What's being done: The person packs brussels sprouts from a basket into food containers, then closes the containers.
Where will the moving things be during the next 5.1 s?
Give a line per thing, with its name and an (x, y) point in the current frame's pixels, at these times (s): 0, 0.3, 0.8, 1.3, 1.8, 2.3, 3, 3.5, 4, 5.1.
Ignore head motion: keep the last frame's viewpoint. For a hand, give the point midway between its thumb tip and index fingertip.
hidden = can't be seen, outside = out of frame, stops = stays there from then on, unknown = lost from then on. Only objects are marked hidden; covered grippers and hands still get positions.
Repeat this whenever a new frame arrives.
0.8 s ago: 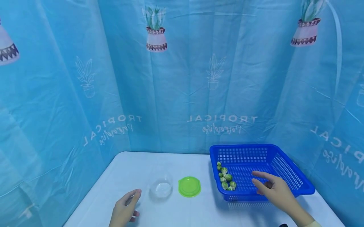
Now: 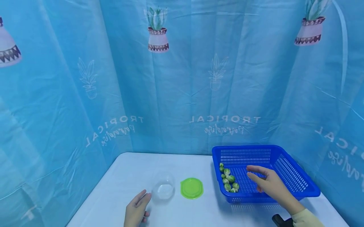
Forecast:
left hand: (144, 190) (148, 190) (151, 189) (149, 187) (150, 185) (151, 184) (151, 185) stops
right hand: (241, 169) (237, 168) (234, 165) (229, 163) (229, 157) (229, 157) (230, 162) (229, 167) (228, 168) (224, 171)

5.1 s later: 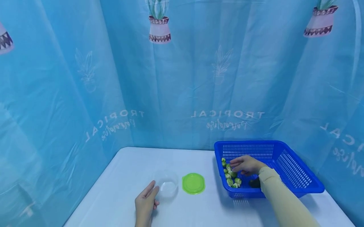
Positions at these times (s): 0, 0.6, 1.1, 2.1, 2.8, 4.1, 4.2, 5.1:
green brussels sprout: (233, 174) (232, 173) (232, 173) (231, 168) (229, 159) (222, 157) (222, 157) (213, 159)
right hand: (226, 167) (230, 170) (228, 173) (228, 168) (225, 158) (219, 156) (218, 156) (210, 158)

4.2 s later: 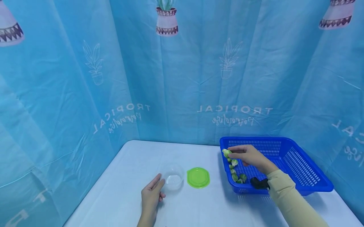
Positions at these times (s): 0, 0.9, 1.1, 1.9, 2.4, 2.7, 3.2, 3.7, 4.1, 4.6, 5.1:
green brussels sprout: (227, 153) (219, 155) (215, 156) (207, 158) (196, 161) (189, 164) (184, 171) (181, 172) (178, 174) (178, 176) (169, 181)
right hand: (224, 152) (215, 154) (212, 155) (203, 157) (192, 160) (186, 163) (180, 170) (177, 172) (174, 172) stops

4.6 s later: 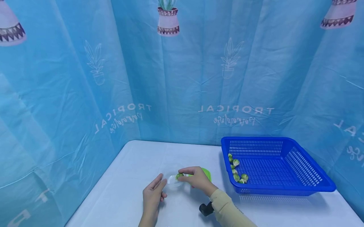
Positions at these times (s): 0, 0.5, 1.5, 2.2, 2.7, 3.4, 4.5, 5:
green brussels sprout: (179, 176) (171, 181) stops
right hand: (175, 174) (175, 173) (182, 162) (206, 147) (220, 143) (232, 145) (234, 154) (234, 156)

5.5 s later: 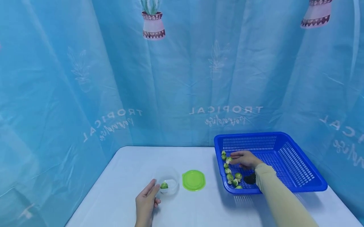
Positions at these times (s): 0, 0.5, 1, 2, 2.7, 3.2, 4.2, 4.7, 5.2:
green brussels sprout: (229, 160) (229, 160) (229, 157) (224, 153) (223, 148) (216, 149) (203, 154) (194, 158) (186, 164)
right hand: (225, 158) (225, 158) (224, 155) (220, 151) (219, 146) (212, 147) (199, 153) (191, 157) (183, 163)

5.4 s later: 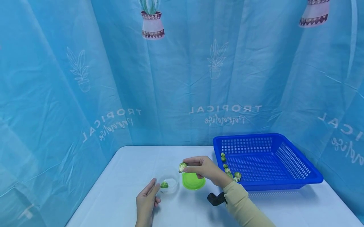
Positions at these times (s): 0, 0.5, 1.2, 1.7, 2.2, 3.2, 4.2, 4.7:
green brussels sprout: (183, 167) (177, 172) (173, 181) stops
right hand: (179, 165) (174, 170) (169, 178) (169, 179) (168, 179) (168, 177) (182, 174) (193, 167)

